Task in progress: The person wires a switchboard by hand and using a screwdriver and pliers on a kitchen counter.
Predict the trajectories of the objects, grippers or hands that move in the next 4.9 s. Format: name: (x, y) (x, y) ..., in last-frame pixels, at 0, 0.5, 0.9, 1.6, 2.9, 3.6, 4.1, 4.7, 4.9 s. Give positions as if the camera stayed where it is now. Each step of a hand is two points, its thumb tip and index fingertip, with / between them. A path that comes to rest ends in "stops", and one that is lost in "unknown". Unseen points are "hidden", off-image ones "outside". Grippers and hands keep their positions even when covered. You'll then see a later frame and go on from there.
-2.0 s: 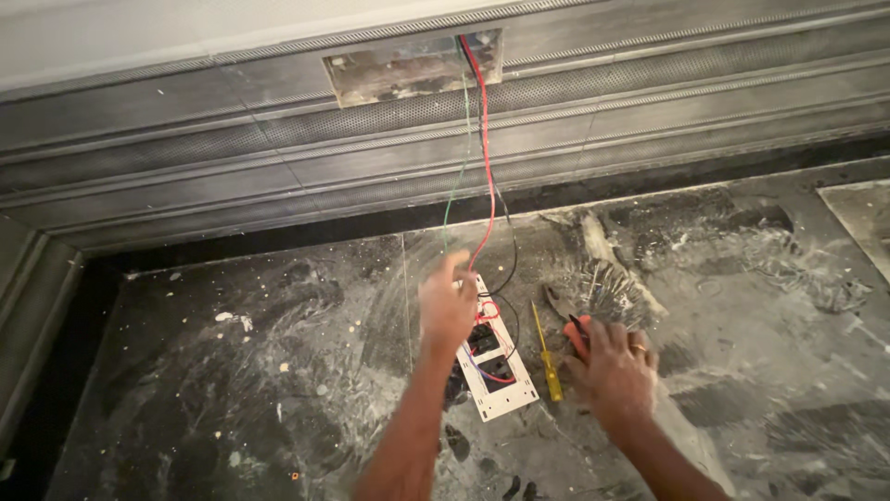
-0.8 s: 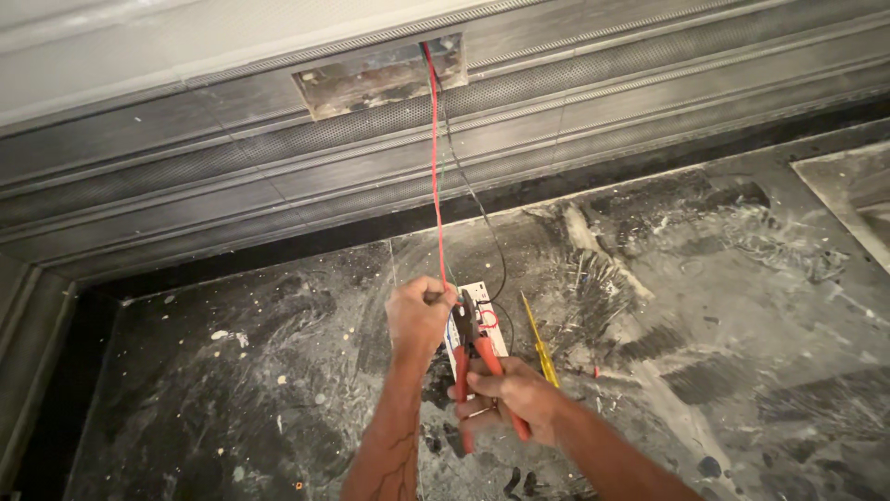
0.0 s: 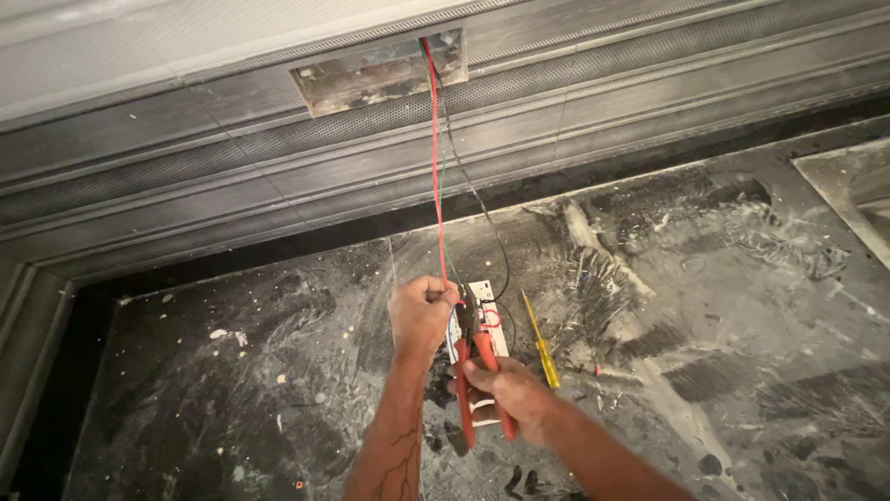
red-handled pliers: (473, 341) (468, 343) (468, 344) (495, 344) (522, 328) (535, 330) (534, 311) (553, 323) (559, 329)
long red wire: (437, 181) (433, 177) (436, 178) (450, 170) (437, 178) (449, 176) (448, 168) (428, 162) (438, 163)
left hand: (453, 291)/(452, 289) (451, 290)/(449, 287) (453, 292)/(451, 289) (460, 290)/(468, 281) (481, 299)/(490, 286) (521, 319)/(491, 306) (502, 287)/(488, 291) (498, 277)/(483, 266) (480, 291)/(466, 261)
right hand: (467, 364)/(456, 370) (461, 364)/(452, 373) (466, 359)/(452, 377) (473, 361)/(480, 375) (515, 360)/(509, 355) (526, 347)/(532, 352) (531, 339)/(542, 350) (543, 336)/(534, 333) (550, 348)/(543, 358)

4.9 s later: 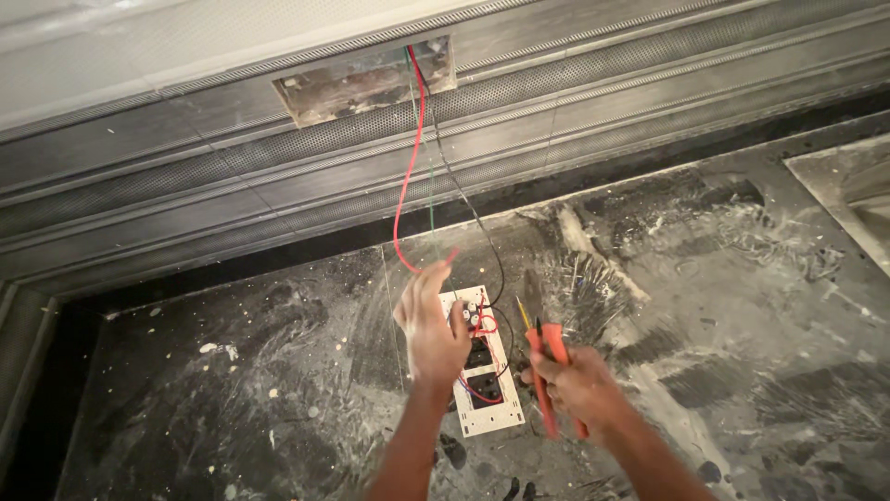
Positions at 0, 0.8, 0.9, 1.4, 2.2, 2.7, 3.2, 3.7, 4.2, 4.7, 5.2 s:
red-handled pliers: (542, 337) (541, 343) (536, 343) (524, 346) (514, 342) (523, 346) (523, 348) (554, 318) (562, 307) stops
white switchboard: (481, 360) (476, 373) (474, 374) (468, 377) (475, 377) (484, 373) (486, 371) (489, 357) stops
long red wire: (406, 184) (417, 177) (417, 177) (417, 177) (417, 177) (417, 177) (417, 177) (417, 177) (425, 176) (430, 170) (425, 187)
left hand: (461, 303)/(446, 274) (492, 317)/(494, 320) (488, 318)/(490, 320) (481, 323)/(481, 328) (493, 331)/(468, 336) (495, 328)/(476, 335) (486, 324)/(481, 330) (495, 308)/(472, 314) (465, 235)/(460, 209) (477, 245)/(479, 242) (469, 315)/(483, 309)
right hand: (533, 357)/(527, 367) (542, 361)/(547, 328) (539, 362)/(548, 327) (534, 377)/(532, 363) (513, 362)/(537, 366) (522, 367)/(543, 378) (520, 368)/(520, 352) (541, 333)/(541, 337) (543, 343)/(580, 305) (482, 302)/(481, 287) (503, 326)/(500, 321)

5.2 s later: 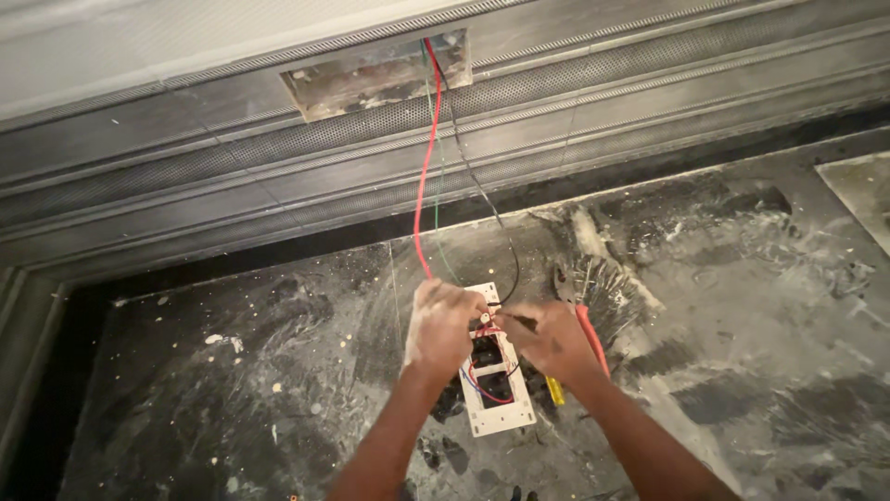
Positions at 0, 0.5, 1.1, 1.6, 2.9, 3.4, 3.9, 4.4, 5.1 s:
long red wire: (423, 178) (428, 191) (440, 190) (441, 193) (444, 199) (437, 196) stops
left hand: (468, 314)/(481, 308) (480, 330)/(489, 322) (488, 330)/(492, 328) (488, 335)/(493, 330) (488, 339)/(491, 337) (490, 340)/(489, 338) (493, 342)/(492, 340) (491, 344)/(494, 338) (500, 351)/(494, 340)
right hand: (501, 326)/(499, 321) (506, 345)/(495, 323) (509, 342)/(508, 332) (507, 342)/(509, 339) (524, 362)/(507, 344) (512, 346)/(506, 353) (507, 354)/(512, 352) (517, 367)/(521, 350) (512, 343)/(508, 345)

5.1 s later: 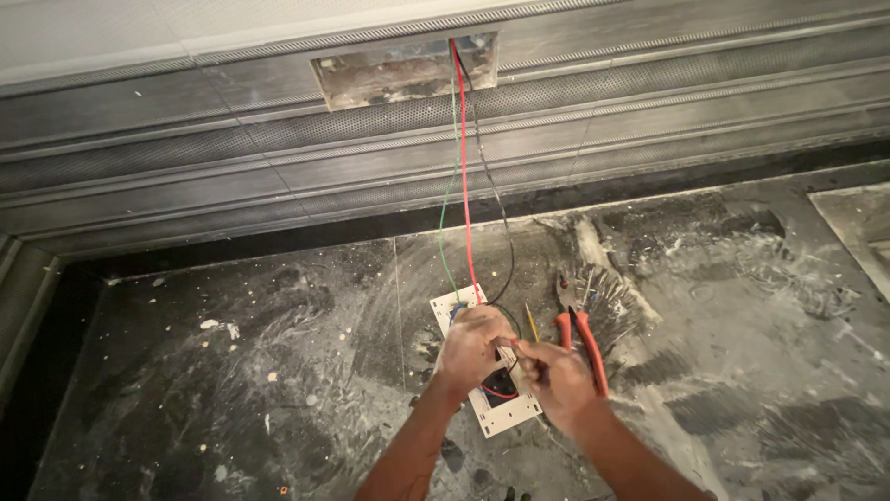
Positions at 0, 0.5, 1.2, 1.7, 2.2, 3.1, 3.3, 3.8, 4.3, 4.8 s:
red-handled pliers: (574, 319) (571, 321) (590, 373) (577, 359) (574, 400) (580, 372) (573, 393) (596, 376) (583, 367) (568, 403)
left hand: (513, 348)/(509, 337) (507, 335)/(511, 331) (496, 343)/(503, 335) (493, 348)/(504, 337) (503, 354)/(513, 348) stops
right hand: (525, 341)/(519, 343) (555, 358)/(589, 322) (616, 397)/(599, 365) (596, 393)/(591, 337) (576, 400)/(587, 435) (606, 406)/(612, 373) (559, 402)/(591, 431) (599, 392)/(606, 368) (593, 392)/(602, 356) (571, 405)/(567, 421)

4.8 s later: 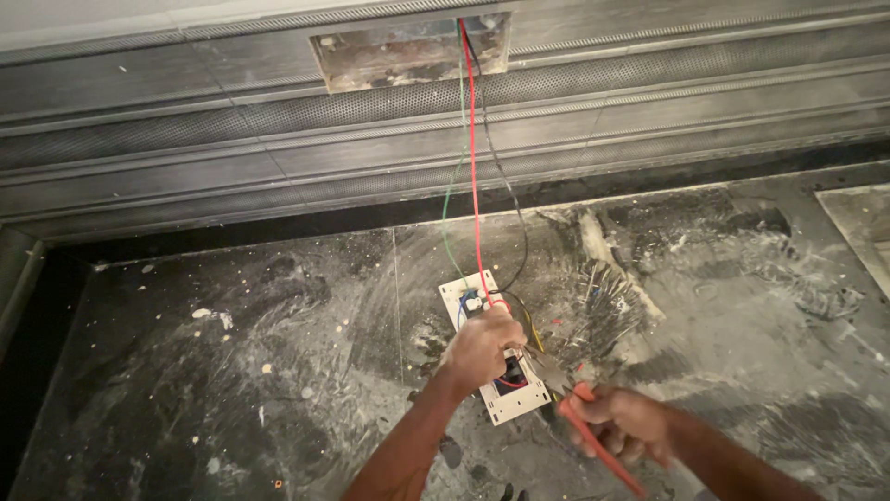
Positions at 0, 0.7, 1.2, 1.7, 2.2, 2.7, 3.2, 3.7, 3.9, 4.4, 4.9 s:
red-handled pliers: (573, 399) (577, 316) (592, 327) stops
yellow screwdriver: (538, 342) (538, 342) (538, 342) (538, 342) (538, 342) (538, 342) (538, 342) (538, 342) (538, 342) (540, 368) (543, 397)
white switchboard: (495, 348) (495, 348) (495, 348) (495, 348) (495, 348) (495, 348) (495, 348) (495, 348) (495, 348) (492, 356) (480, 367)
long red wire: (474, 173) (470, 180) (473, 180) (466, 181) (471, 185) (477, 181) (468, 183) (471, 181) (452, 184) (465, 183) (465, 183)
left hand: (507, 342)/(518, 342) (508, 332)/(522, 327) (518, 335)/(517, 332) (514, 333)/(514, 329) (517, 332)/(519, 325) (519, 342)/(523, 339) (511, 334)/(513, 334) (506, 345)/(515, 345) (495, 338)/(498, 329) (479, 328)/(435, 319) (464, 335)/(473, 329)
right hand: (575, 401)/(570, 417) (559, 347)/(556, 336) (550, 360)/(522, 338) (534, 337)/(530, 345) (531, 336)/(537, 330) (535, 340)/(535, 353) (543, 365)/(521, 341) (524, 345)/(529, 356) (531, 353)/(532, 342) (537, 366)/(543, 352) (526, 381)/(514, 379)

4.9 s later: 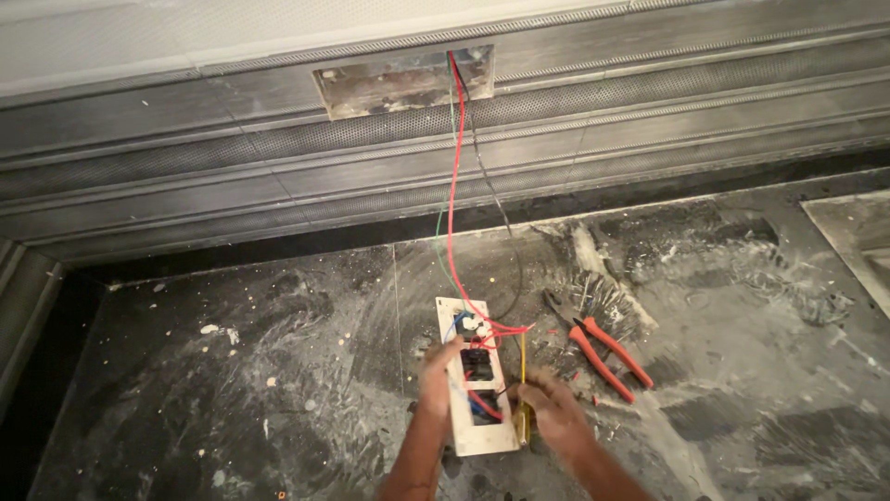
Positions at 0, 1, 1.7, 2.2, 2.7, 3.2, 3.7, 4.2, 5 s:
yellow screwdriver: (524, 385) (547, 384) (532, 397) (518, 389) (523, 385) (529, 392) (519, 391) (522, 388) (530, 395)
left hand: (460, 343)/(469, 338) (424, 328)/(489, 324) (431, 323)/(490, 326) (433, 322)/(488, 325) (434, 322)/(485, 326) (432, 323)/(485, 329) (433, 321)/(484, 325) stops
right hand: (522, 389)/(510, 387) (539, 382)/(546, 371) (520, 370)/(524, 361) (501, 363)/(522, 361) (517, 356)/(543, 354) (510, 354)/(508, 349) (513, 341)/(522, 338) (512, 344)/(528, 339) (521, 348)/(524, 338)

